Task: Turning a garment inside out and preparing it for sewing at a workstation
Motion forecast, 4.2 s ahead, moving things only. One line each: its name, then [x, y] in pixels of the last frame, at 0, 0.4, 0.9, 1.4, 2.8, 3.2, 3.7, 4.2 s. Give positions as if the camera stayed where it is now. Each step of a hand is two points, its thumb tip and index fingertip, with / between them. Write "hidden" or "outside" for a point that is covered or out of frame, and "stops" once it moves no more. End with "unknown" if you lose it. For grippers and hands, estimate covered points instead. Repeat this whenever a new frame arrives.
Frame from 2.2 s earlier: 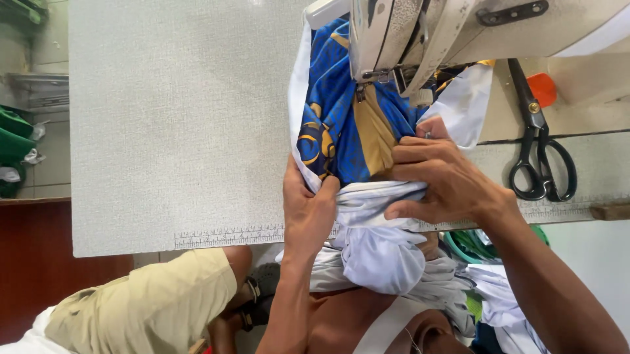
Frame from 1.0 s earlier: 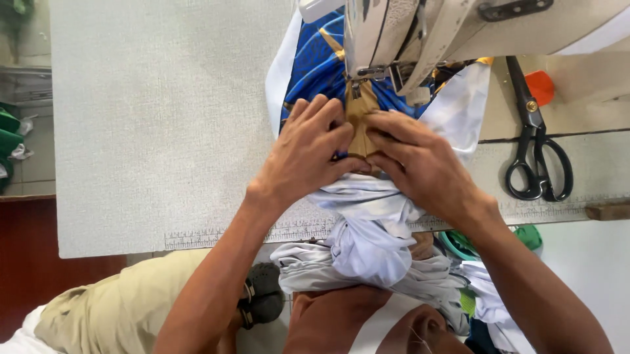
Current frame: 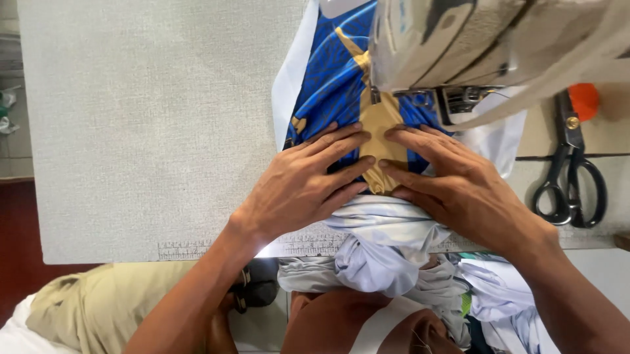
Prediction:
blue and gold jersey with pale inside: [382, 162] [376, 161] [374, 164] [374, 159] [387, 178] [386, 178] [380, 163] [378, 159]
left hand: [368, 186]/[374, 160] [366, 182]/[369, 157] [364, 166]/[370, 141] [360, 139]/[366, 120] [368, 202]/[372, 185] [369, 221]/[383, 172] [365, 219]/[378, 164] [362, 191]/[372, 147]
right hand: [396, 196]/[379, 169] [394, 191]/[379, 164] [404, 178]/[383, 149] [458, 148]/[388, 144] [396, 192]/[388, 175] [394, 193]/[382, 181] [395, 190]/[384, 175] [405, 173]/[382, 149]

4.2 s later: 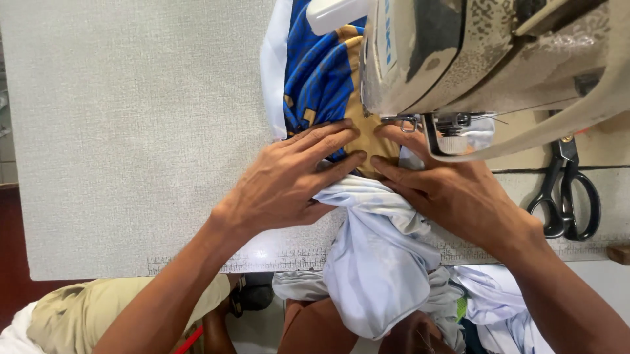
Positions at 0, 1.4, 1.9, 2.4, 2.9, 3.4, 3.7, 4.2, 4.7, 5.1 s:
blue and gold jersey with pale inside: [368, 169] [398, 179] [386, 166] [397, 171] [396, 174] [408, 161] [403, 160] [396, 171] [384, 186] [379, 176]
left hand: [351, 204]/[362, 158] [349, 196]/[369, 189] [367, 184]/[403, 157] [358, 176]/[392, 156] [368, 162]/[388, 153] [365, 146]/[391, 137] [352, 151]/[386, 133] [369, 181]/[390, 154] [350, 193]/[366, 180] [343, 178]/[375, 175]
right hand: [396, 182]/[373, 159] [443, 217]/[410, 190] [344, 214]/[393, 141] [406, 189]/[407, 183] [422, 192]/[415, 192] [411, 167]/[413, 162] [404, 158]/[412, 157] [417, 196]/[406, 182] [388, 234]/[383, 196] [367, 259]/[379, 193]

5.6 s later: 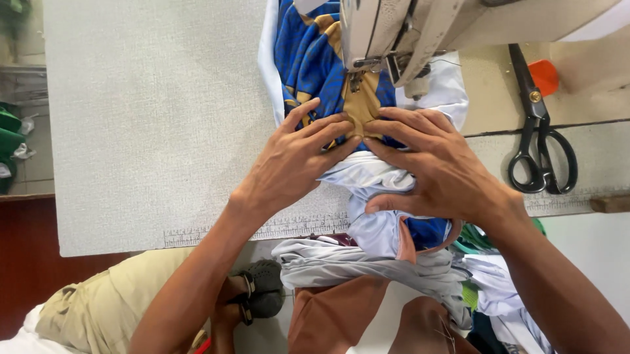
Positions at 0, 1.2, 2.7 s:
blue and gold jersey with pale inside: [362, 138] [356, 125] [352, 121]
left hand: [322, 150]/[359, 140] [334, 133]/[352, 124] [311, 103]/[347, 95]
right hand: [367, 211]/[360, 145] [365, 197]/[357, 124] [369, 173]/[356, 102]

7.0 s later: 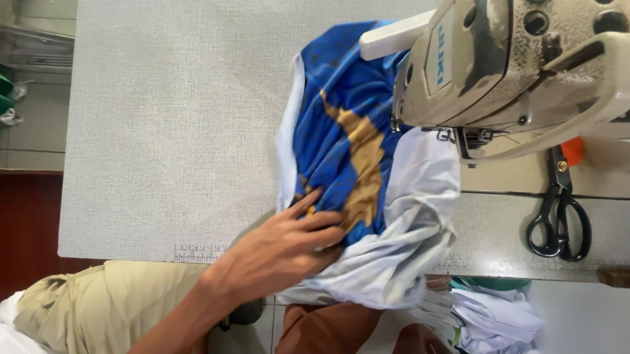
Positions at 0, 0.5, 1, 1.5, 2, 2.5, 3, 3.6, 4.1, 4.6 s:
blue and gold jersey with pale inside: [366, 172] [257, 180] [293, 195] [188, 171] [176, 176] [215, 160] [186, 140] [209, 151] [245, 316] [335, 214]
left hand: [336, 259]/[340, 251] [171, 204]/[181, 152] [404, 262]/[389, 245] [164, 124]/[165, 140] [40, 148]/[73, 140] [179, 68]/[184, 104] outside/[122, 49] [233, 213]/[187, 192] outside unknown

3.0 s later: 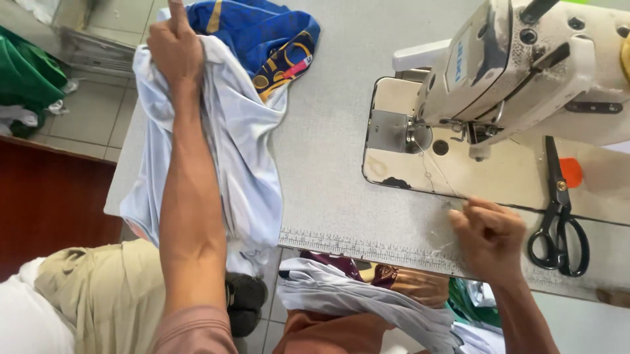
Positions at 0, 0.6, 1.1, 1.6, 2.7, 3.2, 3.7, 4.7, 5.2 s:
blue and gold jersey with pale inside: [222, 128] [255, 116] [277, 226] [352, 176] [345, 198] [332, 179] [285, 221] [339, 182] [340, 180]
left hand: outside/[185, 46] [262, 177]/[227, 154] [95, 110]/[101, 139] unknown
right hand: [453, 217]/[485, 245] [387, 197]/[378, 188] [409, 219]/[421, 206] [542, 247]/[520, 256] [451, 219]/[462, 190] [485, 218]/[490, 213] unknown

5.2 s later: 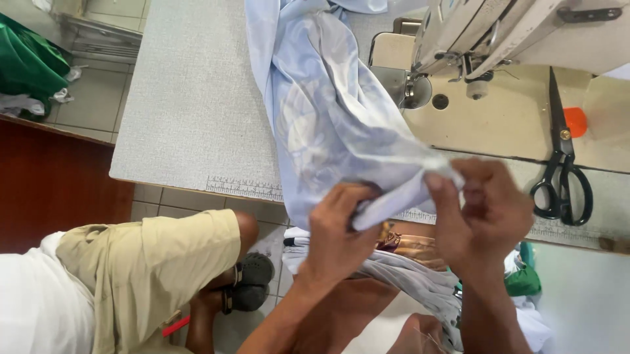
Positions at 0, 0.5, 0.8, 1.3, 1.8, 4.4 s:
blue and gold jersey with pale inside: [340, 123] [324, 144] [351, 148] [303, 125] [277, 122] hidden
left hand: [377, 217]/[375, 199] [316, 123]/[319, 129] [328, 32]/[255, 107] outside/[162, 29] [238, 52]/[232, 26] unknown
right hand: [429, 175]/[446, 174] [375, 198]/[387, 165] [421, 159]/[417, 146] [368, 178]/[391, 140] [375, 200]/[373, 191] [466, 148]/[478, 149]

